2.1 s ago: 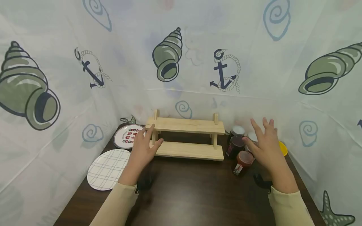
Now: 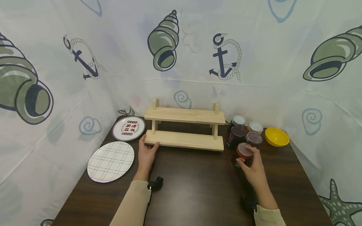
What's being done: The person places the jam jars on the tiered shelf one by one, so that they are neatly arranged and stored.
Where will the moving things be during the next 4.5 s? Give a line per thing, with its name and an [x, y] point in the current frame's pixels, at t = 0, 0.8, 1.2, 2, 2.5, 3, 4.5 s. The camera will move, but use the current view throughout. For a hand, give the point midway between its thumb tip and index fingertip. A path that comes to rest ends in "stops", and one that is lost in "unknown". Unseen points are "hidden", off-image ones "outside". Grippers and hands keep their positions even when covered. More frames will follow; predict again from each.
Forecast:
red jam jar: [242, 154] [242, 157] [236, 147] [193, 120] [177, 112] [171, 109] [167, 105]
right hand: [237, 153] [240, 153] [233, 145] [187, 116] [171, 108] [166, 106] [166, 109]

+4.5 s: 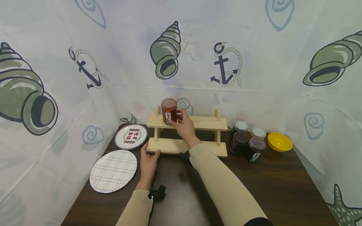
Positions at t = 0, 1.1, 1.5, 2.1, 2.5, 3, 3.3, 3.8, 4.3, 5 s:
right hand: [168, 116] [178, 123] [195, 128] [239, 131] [256, 139] [259, 146] [260, 148] [260, 149] [255, 149] [252, 151]

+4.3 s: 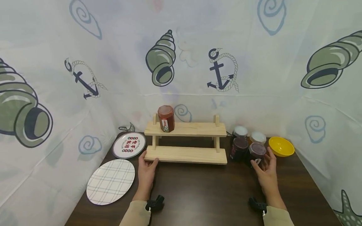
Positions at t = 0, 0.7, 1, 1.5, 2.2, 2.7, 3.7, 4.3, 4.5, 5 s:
purple jam jar with white label: [255, 155] [254, 157] [255, 157] [257, 158] [272, 158] [270, 146] [204, 126] [193, 121] [191, 121] [190, 120]
right hand: [255, 154] [252, 156] [249, 158] [251, 157] [267, 156] [264, 145] [199, 126] [188, 121] [186, 122] [187, 124]

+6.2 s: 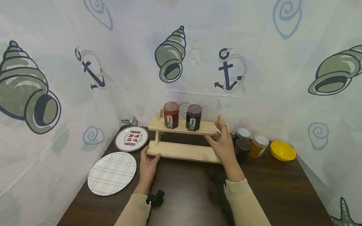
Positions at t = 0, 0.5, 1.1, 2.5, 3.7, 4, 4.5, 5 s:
dark maroon jam jar: [242, 150] [242, 150] [242, 150] [242, 150] [244, 153] [249, 153] [246, 147] [236, 138]
right hand: [206, 128] [237, 140] [243, 147] [239, 149] [243, 149] [247, 149] [244, 145] [233, 136]

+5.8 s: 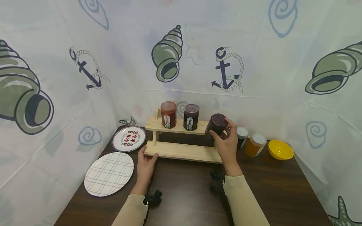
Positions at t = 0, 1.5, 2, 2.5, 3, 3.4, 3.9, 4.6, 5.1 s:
dark maroon jam jar: [216, 127] [212, 117] stops
right hand: [212, 125] [208, 116] [207, 117] [209, 120] [230, 126] [251, 129] [255, 136] [248, 141] [249, 144]

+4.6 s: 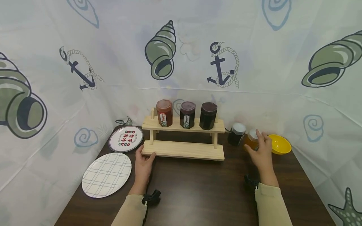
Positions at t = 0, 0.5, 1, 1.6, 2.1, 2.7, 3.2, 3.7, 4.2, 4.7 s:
orange jam jar with white lid: [252, 140] [252, 143] [252, 145] [257, 140] [260, 135] [233, 135] [209, 141] [196, 143] [192, 144] [190, 144]
right hand: [246, 138] [247, 140] [246, 140] [254, 133] [258, 128] [228, 132] [205, 137] [193, 139] [189, 142] [191, 143]

